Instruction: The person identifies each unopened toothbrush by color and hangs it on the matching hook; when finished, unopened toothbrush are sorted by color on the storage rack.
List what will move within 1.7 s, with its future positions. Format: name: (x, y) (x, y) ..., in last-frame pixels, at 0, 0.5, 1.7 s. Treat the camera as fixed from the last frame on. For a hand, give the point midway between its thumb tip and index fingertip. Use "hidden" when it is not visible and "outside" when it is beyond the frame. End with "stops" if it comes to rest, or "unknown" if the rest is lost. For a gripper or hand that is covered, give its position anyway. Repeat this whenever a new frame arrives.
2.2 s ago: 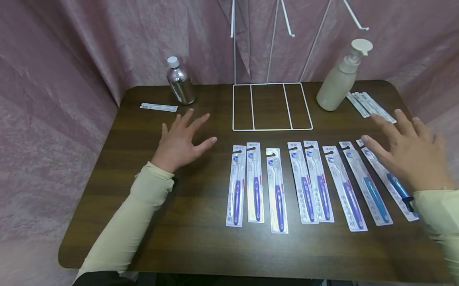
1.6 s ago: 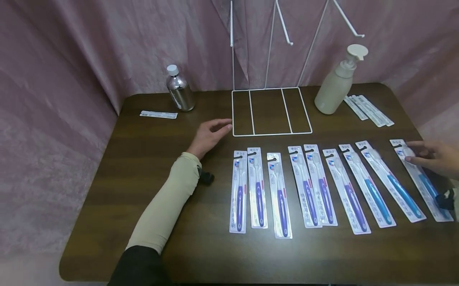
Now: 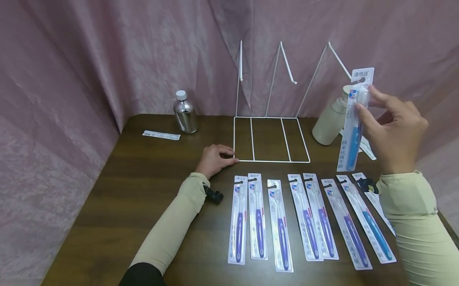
blue toothbrush in blister pack: (354, 121) (343, 115) (317, 78)
right hand: (362, 95) (352, 94) (324, 60)

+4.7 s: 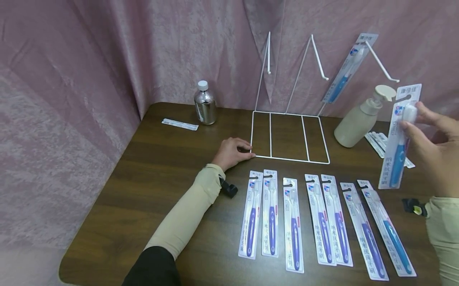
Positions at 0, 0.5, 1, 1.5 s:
blue toothbrush in blister pack: (399, 137) (379, 121) (358, 103) (347, 82)
right hand: (408, 114) (396, 96) (374, 79) (361, 62)

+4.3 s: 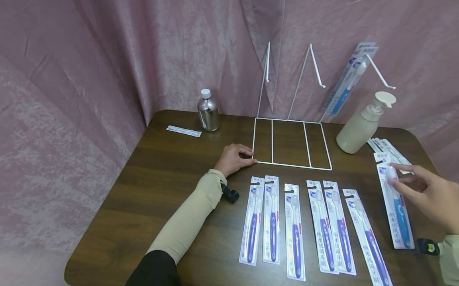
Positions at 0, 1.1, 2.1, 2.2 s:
blue toothbrush in blister pack: (394, 200) (378, 124) (355, 90) (354, 89)
right hand: (389, 172) (388, 101) (362, 73) (362, 72)

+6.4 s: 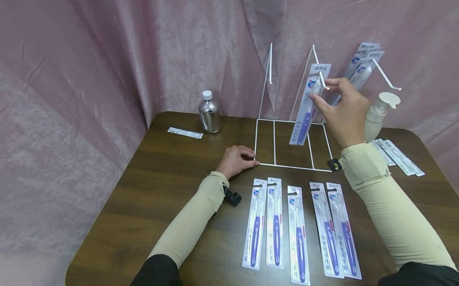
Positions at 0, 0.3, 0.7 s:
purple toothbrush in blister pack: (309, 105) (306, 89) (304, 81)
right hand: (315, 89) (312, 73) (310, 67)

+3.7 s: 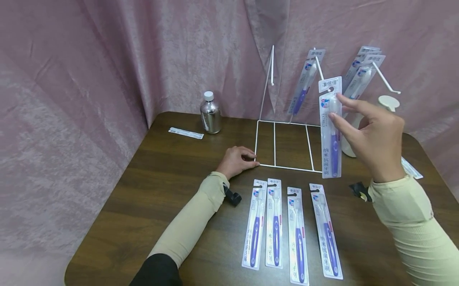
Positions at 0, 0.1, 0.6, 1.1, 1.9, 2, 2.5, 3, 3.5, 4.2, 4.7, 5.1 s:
purple toothbrush in blister pack: (331, 128) (329, 128) (311, 109) (307, 92) (307, 86) stops
purple toothbrush in blister pack: (326, 231) (326, 231) (326, 231) (326, 231) (326, 231) (326, 231) (326, 231) (326, 231) (326, 231) (340, 169) (338, 134) (328, 125)
right hand: (332, 105) (329, 105) (317, 91) (313, 75) (316, 78) (319, 85) (326, 153) (319, 199) (317, 199) (338, 146) (340, 110) (329, 103)

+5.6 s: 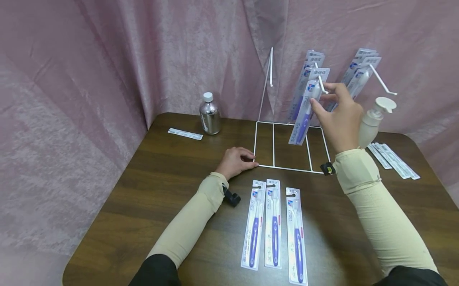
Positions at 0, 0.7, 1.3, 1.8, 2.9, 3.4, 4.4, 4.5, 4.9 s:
purple toothbrush in blister pack: (308, 107) (304, 95) stops
purple toothbrush in blister pack: (297, 236) (297, 236) (297, 236) (297, 236) (307, 214) (328, 159) (317, 124) (315, 122) (308, 110)
right hand: (315, 91) (312, 80) (308, 121) (294, 187) (302, 185) (327, 138) (321, 103) (319, 102) (315, 93)

